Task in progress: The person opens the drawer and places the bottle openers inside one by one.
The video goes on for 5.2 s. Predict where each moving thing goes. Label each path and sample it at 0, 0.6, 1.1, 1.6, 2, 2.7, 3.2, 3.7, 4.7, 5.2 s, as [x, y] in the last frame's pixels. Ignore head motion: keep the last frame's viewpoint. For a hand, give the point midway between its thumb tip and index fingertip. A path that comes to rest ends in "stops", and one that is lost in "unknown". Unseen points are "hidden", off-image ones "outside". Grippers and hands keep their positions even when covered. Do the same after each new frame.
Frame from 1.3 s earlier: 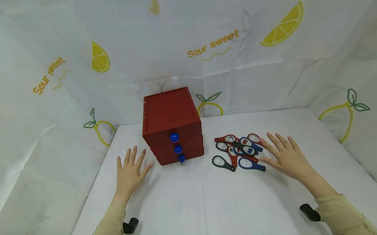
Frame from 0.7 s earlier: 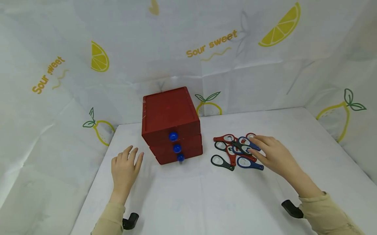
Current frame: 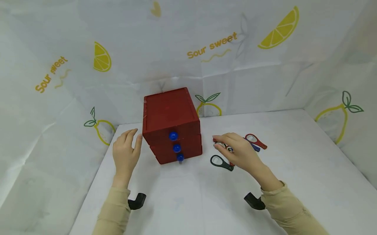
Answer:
red drawer with blue knob: [173, 134] [173, 134] [173, 134] [172, 133] [172, 134] [174, 144] [175, 147] [175, 150] [175, 154] [176, 153]
left hand: [142, 133] [149, 120] [152, 121] stops
right hand: [219, 144] [187, 140] [177, 138] [175, 137] [176, 138] [179, 151] [180, 157] [182, 163] [183, 173] [187, 172]

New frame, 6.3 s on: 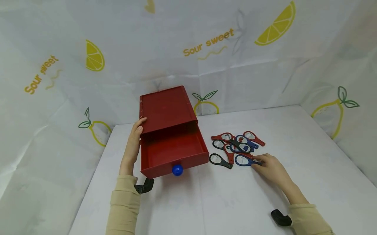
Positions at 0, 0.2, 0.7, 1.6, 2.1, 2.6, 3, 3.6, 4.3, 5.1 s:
blue bottle opener: [247, 161] [248, 162] [247, 161] [232, 134] [200, 130] [172, 135] [162, 146] [166, 153] stops
right hand: [257, 163] [259, 165] [259, 166] [246, 142] [215, 136] [186, 139] [175, 148] [176, 151] [175, 151] [177, 144]

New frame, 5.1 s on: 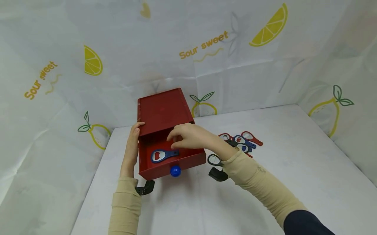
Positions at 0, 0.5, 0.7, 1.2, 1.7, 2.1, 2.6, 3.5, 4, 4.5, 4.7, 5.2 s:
black bottle opener: [239, 146] [239, 146] [239, 146] [239, 146] [239, 146] [239, 146] [237, 145] [238, 144] [233, 137] [218, 131] [211, 129] [191, 132]
right hand: [174, 145] [187, 137] [200, 133] [227, 133] [242, 140] [246, 146] [248, 148] [249, 147] [243, 140] [230, 135] [223, 133] [202, 136]

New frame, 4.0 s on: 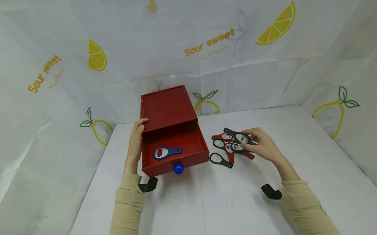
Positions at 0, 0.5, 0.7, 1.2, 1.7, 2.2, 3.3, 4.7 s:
black bottle opener: [237, 136] [223, 129] [216, 127] [196, 130] [174, 135] [170, 148] [170, 150] [173, 150]
right hand: [247, 139] [233, 134] [227, 132] [206, 134] [184, 138] [178, 148] [179, 146] [205, 124]

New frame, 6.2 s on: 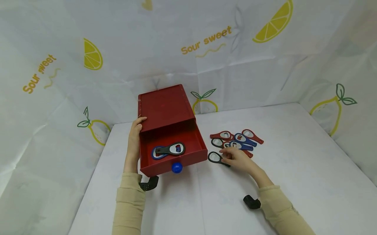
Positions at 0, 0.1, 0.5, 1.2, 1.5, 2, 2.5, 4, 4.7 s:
black bottle opener: [219, 159] [218, 159] [219, 159] [222, 159] [224, 149] [226, 135] [206, 128] [177, 142] [177, 147]
right hand: [226, 157] [226, 159] [228, 164] [232, 161] [235, 153] [237, 139] [218, 133] [186, 137] [189, 144]

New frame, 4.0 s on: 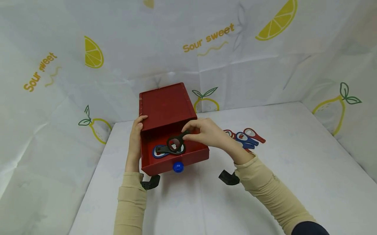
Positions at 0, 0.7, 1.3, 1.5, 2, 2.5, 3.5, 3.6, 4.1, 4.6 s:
blue bottle opener: [247, 146] [247, 146] [247, 146] [247, 146] [247, 146] [247, 146] [242, 145] [242, 144] [242, 145] [240, 140]
right hand: [187, 136] [190, 144] [189, 141] [189, 139] [206, 124] [229, 131] [251, 145] [252, 146] [252, 148] [249, 142]

